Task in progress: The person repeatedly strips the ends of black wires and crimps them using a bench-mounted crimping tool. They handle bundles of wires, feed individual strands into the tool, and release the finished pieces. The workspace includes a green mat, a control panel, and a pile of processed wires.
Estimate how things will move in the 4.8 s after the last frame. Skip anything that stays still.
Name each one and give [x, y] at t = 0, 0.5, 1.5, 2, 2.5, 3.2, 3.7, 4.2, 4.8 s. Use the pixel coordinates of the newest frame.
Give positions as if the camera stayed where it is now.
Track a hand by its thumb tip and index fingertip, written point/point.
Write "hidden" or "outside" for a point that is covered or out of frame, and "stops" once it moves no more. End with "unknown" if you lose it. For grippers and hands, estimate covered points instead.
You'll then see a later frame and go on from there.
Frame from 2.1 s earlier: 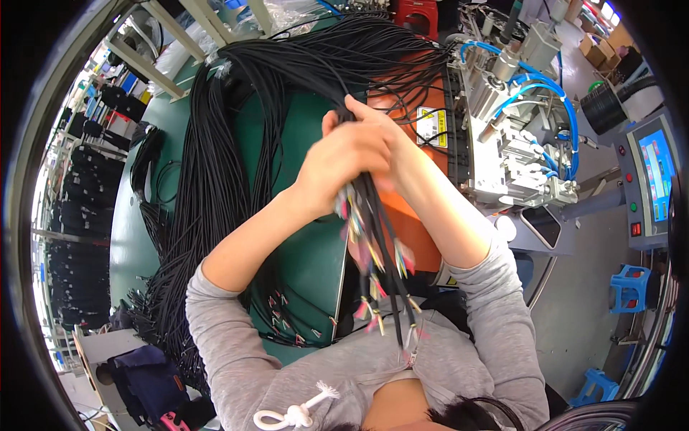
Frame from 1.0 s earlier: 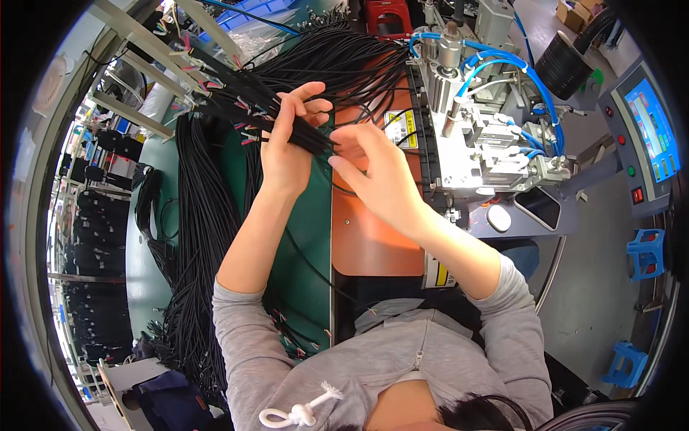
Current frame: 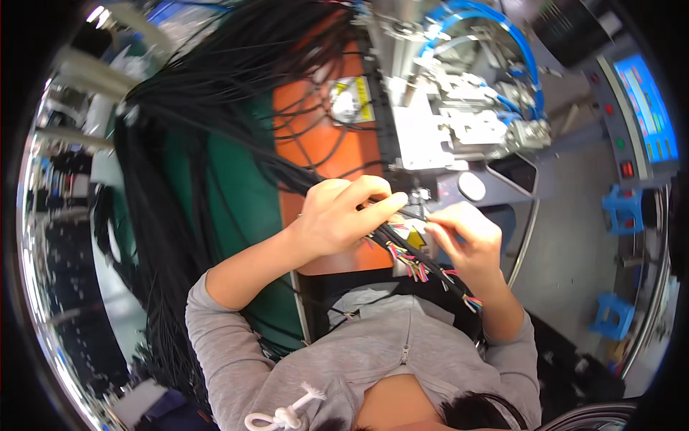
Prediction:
bundle of black cables: [314, 185] [337, 187] [334, 194] [332, 206] [332, 200] [326, 199] [337, 180] [336, 182] [335, 190]
black cable with colored wire ends: [413, 215] [427, 201] [426, 209] [415, 198] [412, 200] [409, 199] [358, 163] stops
left hand: [392, 222]/[400, 199] [415, 217]/[419, 194] [407, 226]/[419, 206] [399, 213]/[423, 200] [398, 214]/[421, 198] [392, 214]/[396, 206] [413, 219]/[422, 200] [409, 215]/[410, 195] [406, 210]/[412, 201]
right hand: [427, 227]/[431, 217] [424, 209]/[444, 192] [437, 214]/[442, 211] [432, 202]/[437, 204] [429, 199]/[431, 202] [429, 198]/[434, 199] [426, 221]/[433, 209] [415, 207]/[421, 198] [424, 206]/[437, 201]

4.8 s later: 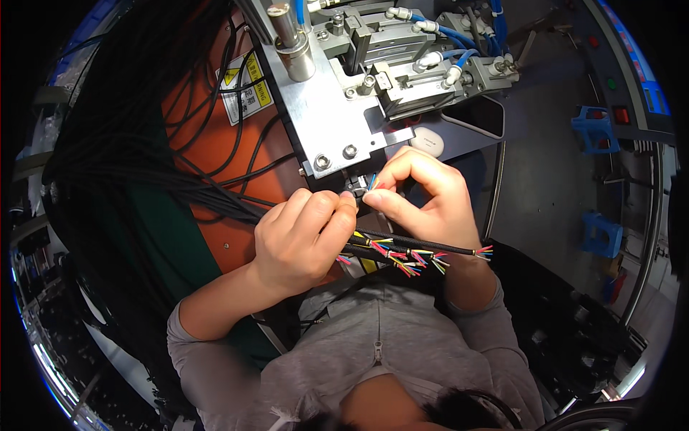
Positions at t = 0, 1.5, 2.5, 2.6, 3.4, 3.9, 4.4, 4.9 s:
bundle of black cables: [248, 212] [254, 209] [248, 207] [248, 207] [245, 211] [250, 214] [262, 216] [260, 220]
black cable with colored wire ends: [360, 196] [354, 179] [275, 176] stops
black cable with colored wire ends: hidden hidden [370, 221] [369, 210] [358, 195] [366, 190] [366, 189] [355, 185]
left hand: [343, 207]/[348, 198] [344, 203]/[354, 185] [358, 225]/[361, 199] [357, 222]/[354, 198] [351, 211]/[345, 191] [339, 213]/[354, 184] [347, 219]/[369, 189] [338, 208]/[364, 182]
right hand: [365, 200]/[381, 189] [369, 172]/[371, 168] [374, 223]/[387, 213] [372, 221]/[391, 210] [361, 195]/[376, 187] [375, 191]/[387, 185] [384, 179]/[386, 173] [377, 177]/[381, 175]

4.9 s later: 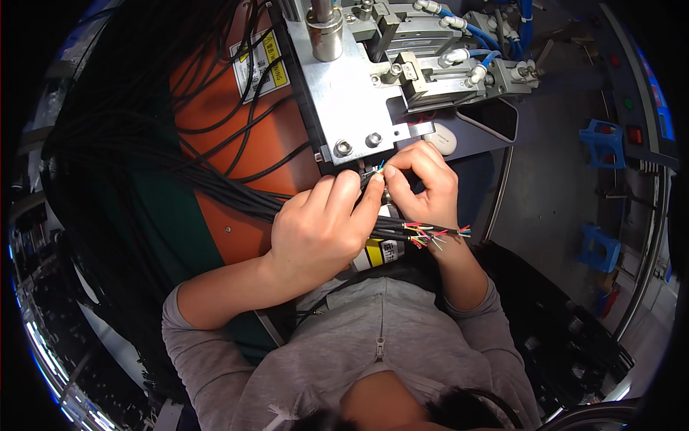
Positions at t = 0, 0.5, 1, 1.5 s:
bundle of black cables: [265, 205] [257, 195] [251, 194] [247, 193]
black cable with colored wire ends: [368, 176] [368, 171] [283, 159] [283, 159]
black cable with colored wire ends: hidden [438, 216] [414, 207] [377, 196]
left hand: [347, 197]/[377, 173] [352, 195]/[366, 174] [349, 203]/[351, 182] [360, 215]/[362, 184]
right hand: [389, 169]/[393, 167] [386, 166]/[392, 160] [444, 222]/[455, 208] [374, 204]/[383, 185]

